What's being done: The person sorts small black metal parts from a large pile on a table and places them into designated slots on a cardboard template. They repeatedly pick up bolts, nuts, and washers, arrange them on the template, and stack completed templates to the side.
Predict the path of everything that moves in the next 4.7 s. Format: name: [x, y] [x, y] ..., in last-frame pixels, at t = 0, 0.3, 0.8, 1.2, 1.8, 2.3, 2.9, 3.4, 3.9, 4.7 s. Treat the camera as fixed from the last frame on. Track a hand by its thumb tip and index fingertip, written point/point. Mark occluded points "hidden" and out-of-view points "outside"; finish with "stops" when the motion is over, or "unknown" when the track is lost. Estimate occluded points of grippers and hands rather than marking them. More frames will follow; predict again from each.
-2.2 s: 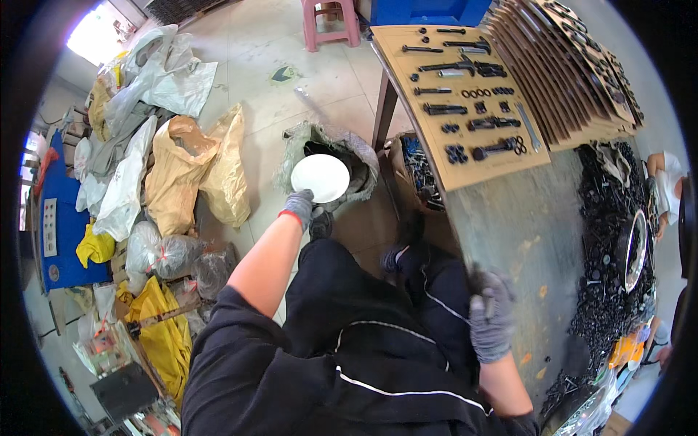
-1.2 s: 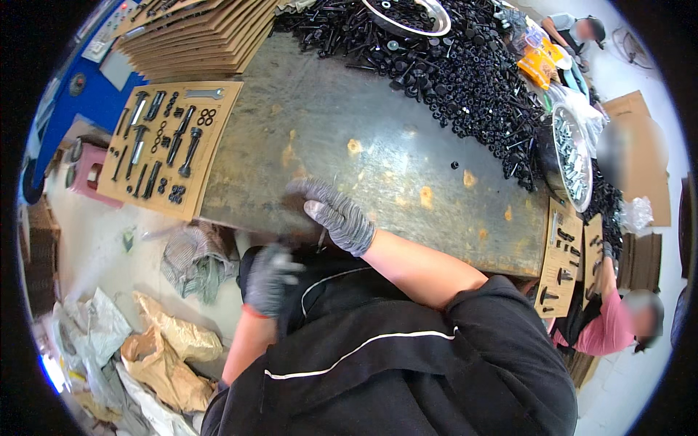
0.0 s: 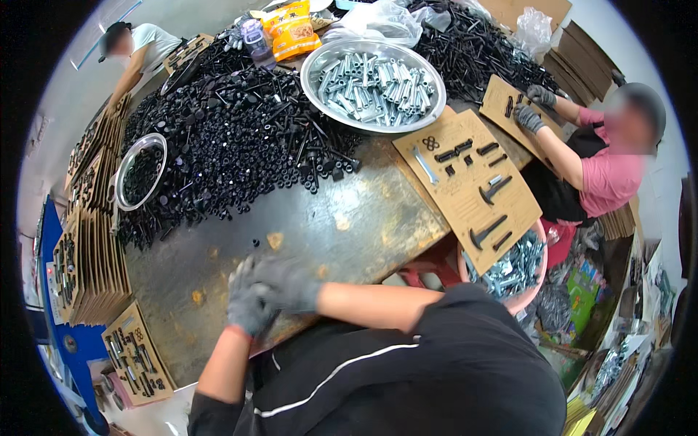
cardboard hardware template: [469, 185] [469, 185] [471, 187] [466, 213] [463, 220] [434, 260] [300, 302] [233, 315] [221, 314] [221, 314]
left hand: [267, 299]/[254, 268] [268, 240]/[254, 213] [318, 335]/[306, 303] [295, 301]/[275, 268] [320, 219]/[315, 214] [270, 381]/[271, 382] [248, 375]/[245, 368] [239, 382]/[246, 374] [193, 371]/[196, 371] [200, 200]/[190, 206]
right hand: [259, 289]/[257, 283] [505, 283]/[512, 273] [489, 260]/[483, 240] [484, 294]/[483, 267] [475, 305]/[479, 275] [474, 345]/[469, 321] [385, 369]/[377, 346] [285, 389]/[288, 389] [245, 211]/[241, 195] [238, 206]/[249, 192]

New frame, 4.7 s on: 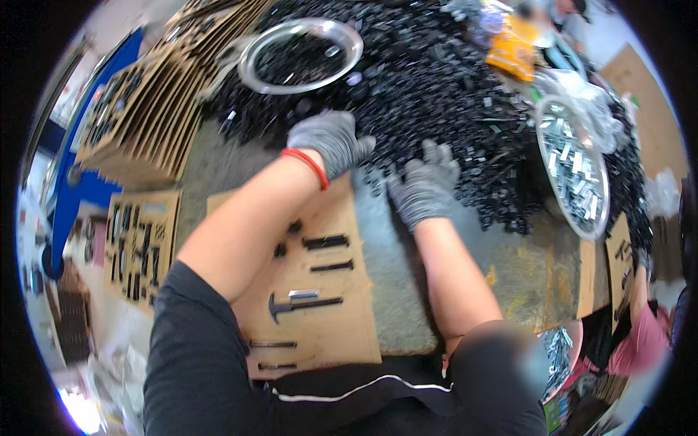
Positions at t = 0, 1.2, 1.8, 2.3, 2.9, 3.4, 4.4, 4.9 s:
left hand: [365, 144]/[339, 139] [211, 240]/[197, 211] [182, 235]/[179, 227] [188, 236]/[184, 228] [202, 226]/[196, 219] [199, 225]/[196, 220] [202, 223]/[199, 218] [213, 200]/[210, 190]
right hand: [392, 177]/[412, 171] [532, 157]/[536, 145] [568, 164]/[574, 155] [498, 164]/[503, 165] [503, 163]/[522, 163] [343, 324]/[340, 311] [272, 334]/[264, 324] [272, 235]/[257, 216]

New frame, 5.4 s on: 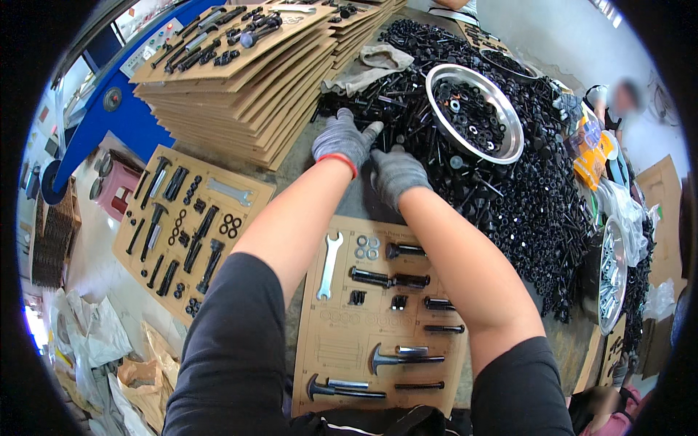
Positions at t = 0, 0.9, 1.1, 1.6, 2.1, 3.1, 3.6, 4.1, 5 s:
steel bowl of black washers: [474, 113] [474, 113] [474, 113] [484, 109] [470, 94] [477, 109] stops
dirty whitish rag: [371, 65] [371, 65] [378, 75] [383, 82] [389, 75] [404, 123] stops
bunch of four black bolts: hidden hidden hidden hidden hidden hidden hidden [474, 241] [329, 355]
left hand: [373, 126]/[342, 114] [393, 93]/[373, 77] [396, 102]/[379, 91] [410, 129]/[398, 102] [431, 125]/[423, 107] [389, 191]/[396, 178] [383, 184]/[387, 176] [396, 194]/[393, 185] [320, 357]/[317, 326]
right hand: [378, 175]/[374, 155] [386, 202]/[380, 174] [392, 197]/[390, 174] [471, 133]/[484, 136] [447, 113]/[459, 115] [446, 206]/[440, 195] [468, 206]/[465, 193] [471, 250]/[481, 240] [355, 358]/[355, 345]

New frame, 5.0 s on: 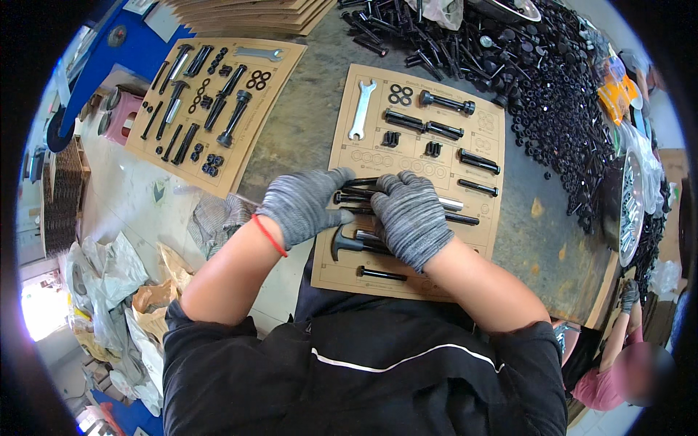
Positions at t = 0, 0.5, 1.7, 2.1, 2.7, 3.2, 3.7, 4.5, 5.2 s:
bunch of four black bolts: [360, 195] [370, 200] [375, 197] stops
bunch of black washers: hidden hidden hidden [415, 172] [430, 170] [423, 166] [424, 167] [436, 171] [436, 171]
left hand: [346, 212]/[344, 177] [352, 215]/[356, 191] [328, 176]/[321, 151] [381, 198]/[387, 160] [412, 215]/[408, 167] [411, 220]/[413, 169] [412, 220]/[413, 170] [392, 193]/[384, 132] [515, 204]/[512, 178]
right hand: [384, 215]/[384, 201] [391, 223]/[400, 188] [486, 12]/[483, 11] [420, 183]/[417, 168] [430, 212]/[438, 182] [422, 208]/[430, 179] [435, 209]/[445, 180] [514, 147]/[525, 136] [528, 208]/[538, 195]

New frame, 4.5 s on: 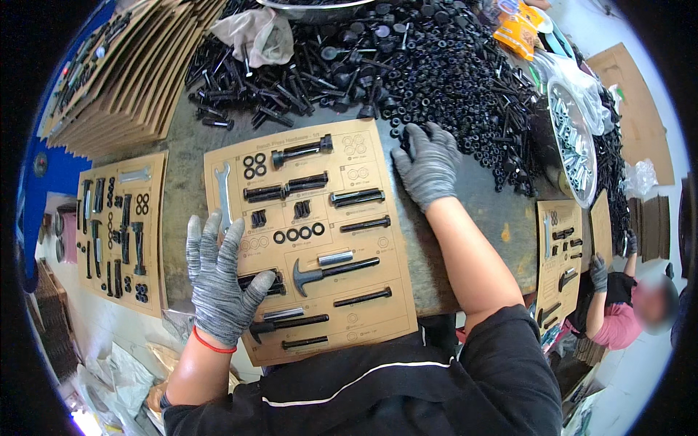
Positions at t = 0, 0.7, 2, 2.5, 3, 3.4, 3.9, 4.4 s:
four black nuts: hidden hidden [418, 205] [342, 143] [354, 147] stops
four black nuts: hidden hidden hidden hidden hidden [438, 178] [426, 192] [412, 209]
left hand: [274, 273]/[240, 223] [421, 216]/[410, 188] [419, 220]/[411, 199] [343, 150]/[335, 131] [364, 161]/[361, 119] [426, 178]/[424, 160] [415, 173]/[395, 143] [410, 211]/[406, 201]
right hand: [405, 150]/[414, 131] [448, 204]/[456, 184] [445, 208]/[443, 199] [386, 176]/[391, 161] [399, 152]/[400, 130] [435, 190]/[437, 169] [435, 173]/[436, 169] [442, 196]/[438, 187]

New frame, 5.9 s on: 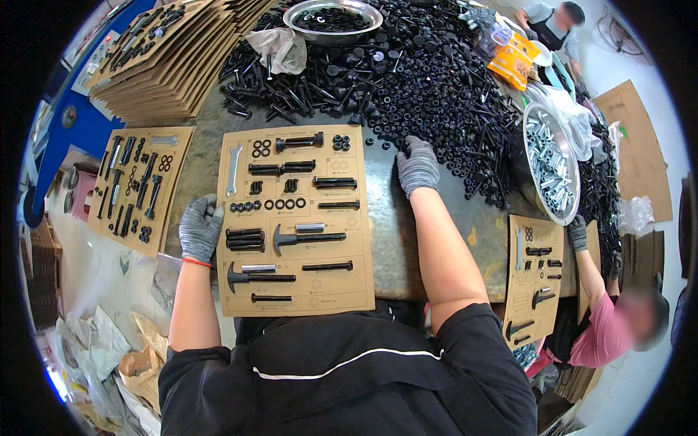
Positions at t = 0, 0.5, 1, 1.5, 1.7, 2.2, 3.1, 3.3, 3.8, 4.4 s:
pair of black nuts: hidden [400, 156] [341, 164] stops
left hand: [220, 211]/[214, 198] [222, 210]/[216, 198] [226, 213]/[220, 201] [225, 211]/[219, 200] [225, 211]/[219, 201] [225, 209]/[220, 199] [227, 203]/[221, 193] [226, 204]/[219, 195] [225, 205]/[219, 197] [250, 302]/[244, 292]
right hand: [403, 153]/[410, 141] [399, 158]/[400, 151] [358, 163]/[356, 153] [378, 150]/[379, 130] [378, 151]/[376, 141] [361, 228]/[360, 217] [324, 287]/[323, 276] [331, 297]/[329, 285] [360, 168]/[359, 154] [308, 278]/[311, 266]

